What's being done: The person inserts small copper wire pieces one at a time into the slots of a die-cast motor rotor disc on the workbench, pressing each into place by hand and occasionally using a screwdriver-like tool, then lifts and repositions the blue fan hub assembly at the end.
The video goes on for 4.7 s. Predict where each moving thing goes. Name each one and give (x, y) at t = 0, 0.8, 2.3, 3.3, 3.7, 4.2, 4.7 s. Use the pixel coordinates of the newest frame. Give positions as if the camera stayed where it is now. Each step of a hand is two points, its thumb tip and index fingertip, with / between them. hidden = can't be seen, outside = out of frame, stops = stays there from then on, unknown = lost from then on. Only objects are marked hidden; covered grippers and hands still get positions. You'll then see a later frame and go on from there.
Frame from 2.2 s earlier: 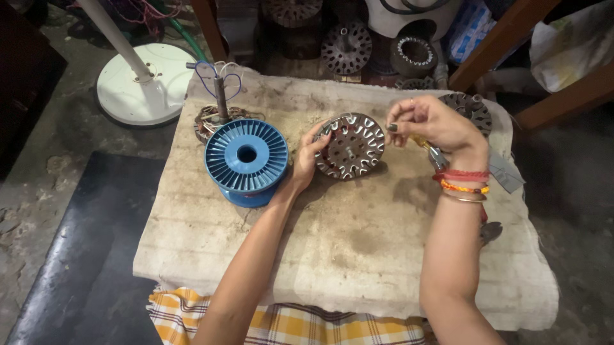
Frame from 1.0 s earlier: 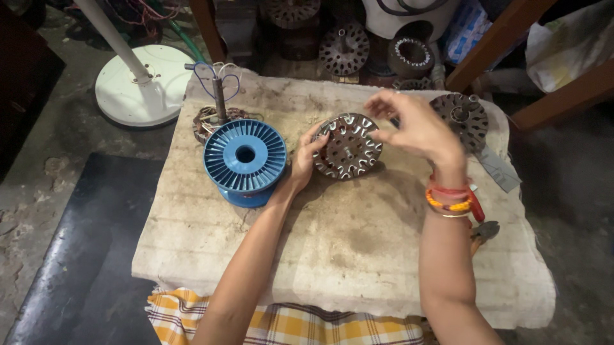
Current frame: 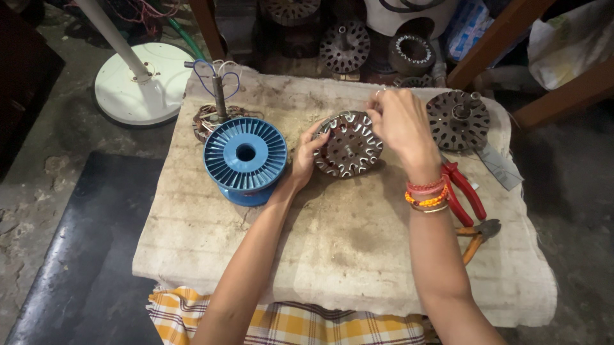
right hand: (376, 112)/(373, 108) (347, 106)/(343, 101) (376, 121)/(374, 112) (347, 117)/(342, 111) (386, 138)/(377, 135) (417, 124)/(416, 118) (373, 133)/(376, 116)

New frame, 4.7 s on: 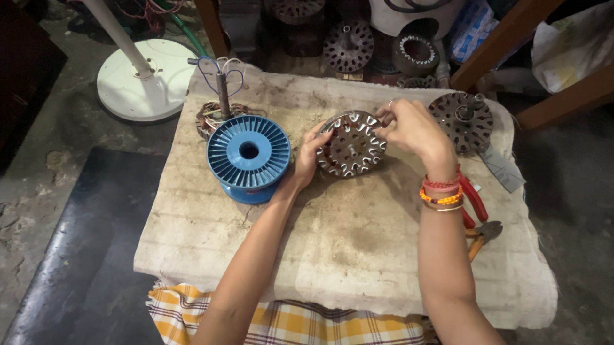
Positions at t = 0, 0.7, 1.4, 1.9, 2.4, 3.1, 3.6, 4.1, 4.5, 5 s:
right hand: (375, 133)/(379, 117) (364, 103)/(365, 99) (348, 109)/(346, 106) (384, 120)/(380, 117) (433, 127)/(425, 117) (374, 120)/(372, 112) (378, 121)/(373, 113) (366, 103)/(368, 100) (346, 102)/(345, 99) (345, 97)/(342, 92)

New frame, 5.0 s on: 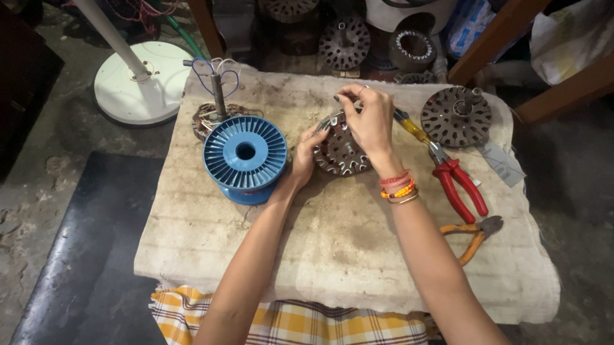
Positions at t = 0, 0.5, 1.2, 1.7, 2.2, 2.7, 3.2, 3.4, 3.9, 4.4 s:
right hand: (342, 94)/(339, 90) (343, 93)/(339, 90) (442, 122)/(433, 126) (365, 128)/(366, 101) (369, 117)/(368, 107) (364, 106)/(365, 99) (346, 94)/(347, 91) (337, 99)/(338, 96) (351, 93)/(344, 91) (420, 108)/(415, 105)

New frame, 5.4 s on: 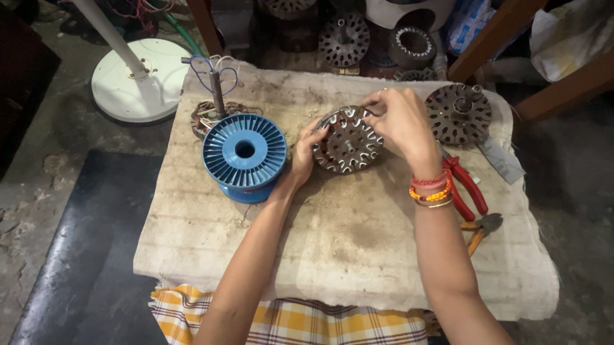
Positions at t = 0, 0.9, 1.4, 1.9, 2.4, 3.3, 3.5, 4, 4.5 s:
right hand: (366, 119)/(364, 100) (345, 101)/(344, 98) (363, 129)/(357, 126) (420, 125)/(422, 122) (367, 122)/(369, 101) (368, 105)/(368, 100) (371, 105)/(371, 100) (344, 100)/(342, 94) (367, 118)/(360, 116)

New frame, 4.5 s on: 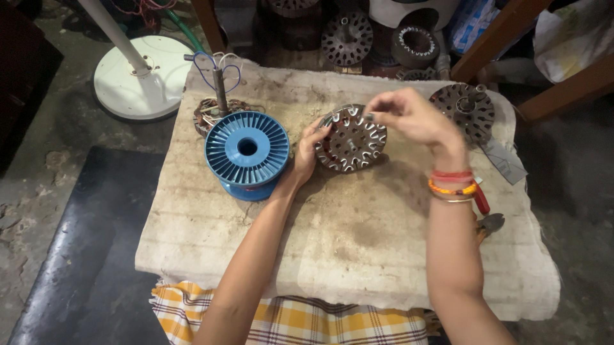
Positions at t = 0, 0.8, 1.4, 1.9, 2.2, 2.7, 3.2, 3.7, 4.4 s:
right hand: (369, 118)/(362, 115) (366, 126)/(370, 105) (371, 100)/(371, 96) (346, 99)/(344, 94) (348, 105)/(346, 104) (392, 100)/(387, 104) (411, 117)/(409, 111) (362, 128)/(364, 103) (370, 111)/(369, 103)

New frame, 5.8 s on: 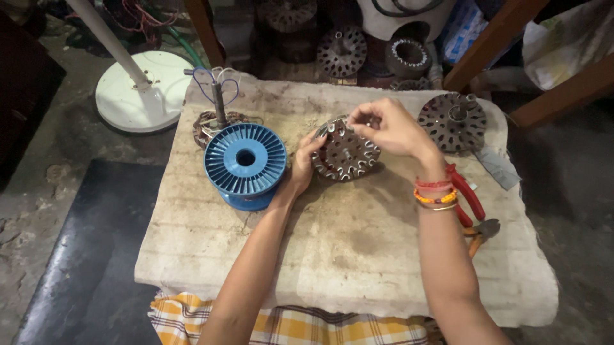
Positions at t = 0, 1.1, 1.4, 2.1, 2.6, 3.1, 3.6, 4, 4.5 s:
left hand: (323, 138)/(336, 127) (320, 140)/(332, 128) (321, 139)/(333, 132) (320, 140)/(333, 130) (322, 139)/(335, 129) (335, 152)/(334, 133) (335, 149)/(340, 132) stops
right hand: (354, 129)/(350, 124) (355, 136)/(354, 109) (360, 127)/(363, 105) (370, 126)/(364, 120) (362, 120)/(363, 117) (353, 112)/(355, 110) (355, 106)/(357, 100) (369, 106)/(370, 100) (379, 105)/(378, 100)

